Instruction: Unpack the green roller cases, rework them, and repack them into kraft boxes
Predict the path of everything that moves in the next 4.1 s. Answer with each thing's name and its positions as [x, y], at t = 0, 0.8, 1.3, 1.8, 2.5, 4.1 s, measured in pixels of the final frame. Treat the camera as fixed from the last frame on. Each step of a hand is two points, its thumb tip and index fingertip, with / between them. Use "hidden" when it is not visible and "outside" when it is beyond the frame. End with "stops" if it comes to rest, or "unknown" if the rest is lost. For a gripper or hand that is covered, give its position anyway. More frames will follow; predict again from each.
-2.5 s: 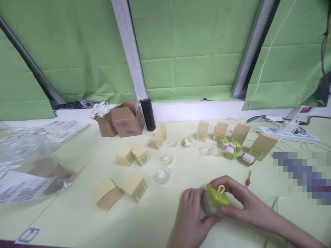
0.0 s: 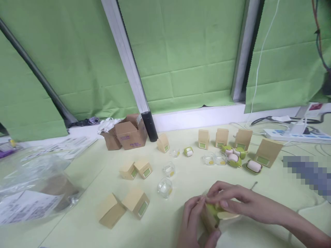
green roller case: [188, 152] [188, 152] [188, 152] [188, 152] [187, 152] [223, 231]
small kraft box: [216, 220] [212, 219] [212, 214] [204, 205] [154, 155] [152, 157]
left hand: [213, 234]/[205, 200] [212, 239]/[211, 215] [211, 238]/[200, 206] [206, 220]/[198, 195] [159, 146]/[154, 141] unknown
right hand: [220, 206]/[209, 209] [226, 228]/[217, 221] [213, 198]/[207, 199] [211, 189]/[204, 181] [190, 154]/[189, 149] outside/[210, 221]

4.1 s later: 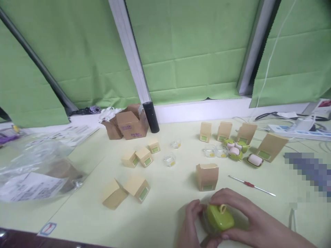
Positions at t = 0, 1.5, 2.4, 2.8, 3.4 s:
green roller case: [220, 217] [206, 191] hidden hidden hidden
small kraft box: [207, 176] [206, 199] [203, 196] [171, 174] [150, 163]
right hand: [223, 234]/[209, 208] [209, 198]/[197, 182] [202, 180]/[198, 173] [206, 143]/[205, 143] [235, 155]/[233, 149]

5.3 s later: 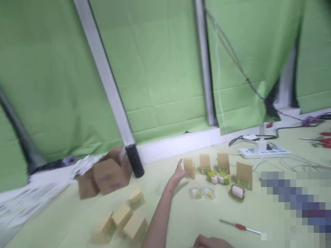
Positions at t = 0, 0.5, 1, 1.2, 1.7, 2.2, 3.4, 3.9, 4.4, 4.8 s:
green roller case: hidden [219, 202] outside outside hidden hidden hidden hidden hidden hidden
green roller case: [213, 178] [213, 178] [213, 178] [213, 178] [213, 178] [213, 178] [210, 176] [205, 175] outside outside
clear plastic cover: hidden [208, 201] outside hidden hidden hidden hidden hidden hidden hidden
clear plastic cover: [195, 192] [195, 192] [195, 192] [195, 192] [195, 192] [195, 192] [197, 193] outside outside outside
small kraft box: [190, 168] [185, 206] outside outside outside outside [164, 202] stops
left hand: [188, 162]/[186, 158] [194, 214]/[177, 194] outside outside outside outside [203, 200]/[196, 181] outside/[200, 244] outside outside

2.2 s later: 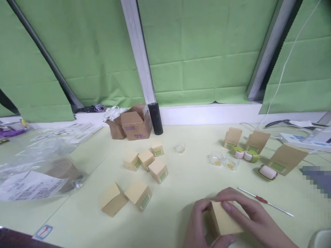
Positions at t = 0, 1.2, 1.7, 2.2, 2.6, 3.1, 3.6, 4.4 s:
green roller case: [237, 152] [233, 148] [234, 145] [217, 208] [213, 209] [237, 196] [266, 180] [220, 213]
clear plastic cover: [215, 160] [215, 158] [213, 204] [207, 212] [205, 212] [223, 194] [244, 174] hidden
small kraft box: [223, 220] [182, 157] stops
small kraft box: [232, 138] [232, 138] [232, 138] [232, 138] [232, 138] [232, 138] [223, 158] [220, 223]
left hand: [228, 245]/[210, 203] [222, 165]/[218, 149] [215, 220]/[212, 195] [220, 232]/[211, 202] [222, 228]/[212, 206] [235, 134]/[227, 125] [226, 166]/[220, 151] [213, 231]/[211, 204]
right hand: [222, 202]/[214, 201] [231, 150]/[230, 145] [237, 142]/[228, 140] [226, 219]/[220, 210] [226, 223]/[220, 226] unknown

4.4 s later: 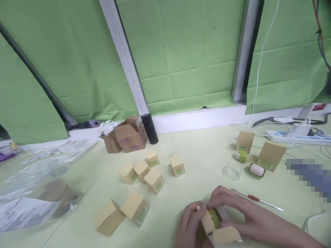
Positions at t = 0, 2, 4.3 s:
green roller case: [257, 170] [257, 170] [218, 203]
clear plastic cover: [233, 171] [233, 171] [210, 209]
small kraft box: [215, 228] [171, 187] [171, 187]
small kraft box: [245, 142] [218, 207] [220, 228]
left hand: [210, 237]/[206, 209] [217, 211]/[207, 186] [218, 240]/[202, 211]
right hand: [222, 227]/[209, 214] [232, 201]/[217, 187] [222, 216]/[210, 186]

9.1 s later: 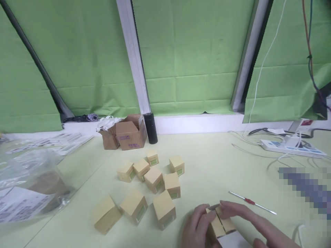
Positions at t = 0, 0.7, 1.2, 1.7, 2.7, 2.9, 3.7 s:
small kraft box: [177, 165] [177, 165] [177, 165] [177, 165] [184, 171] [189, 171] [190, 176]
small kraft box: [221, 226] [221, 222] [217, 216] [194, 162] [196, 172] [200, 173] [203, 177]
small kraft box: [106, 214] [106, 214] [106, 214] [106, 214] [102, 230] [97, 238] [93, 244]
left hand: [209, 247]/[217, 215] outside/[204, 206] [221, 232]/[211, 205] [118, 214]/[102, 200] [109, 228]/[110, 204] [108, 230]/[105, 200] [104, 220]/[96, 210]
right hand: [250, 239]/[227, 207] [219, 206]/[212, 209] [218, 217]/[205, 202] [195, 167]/[187, 154] [185, 171]/[182, 164] [190, 172]/[186, 165] [192, 178]/[186, 166]

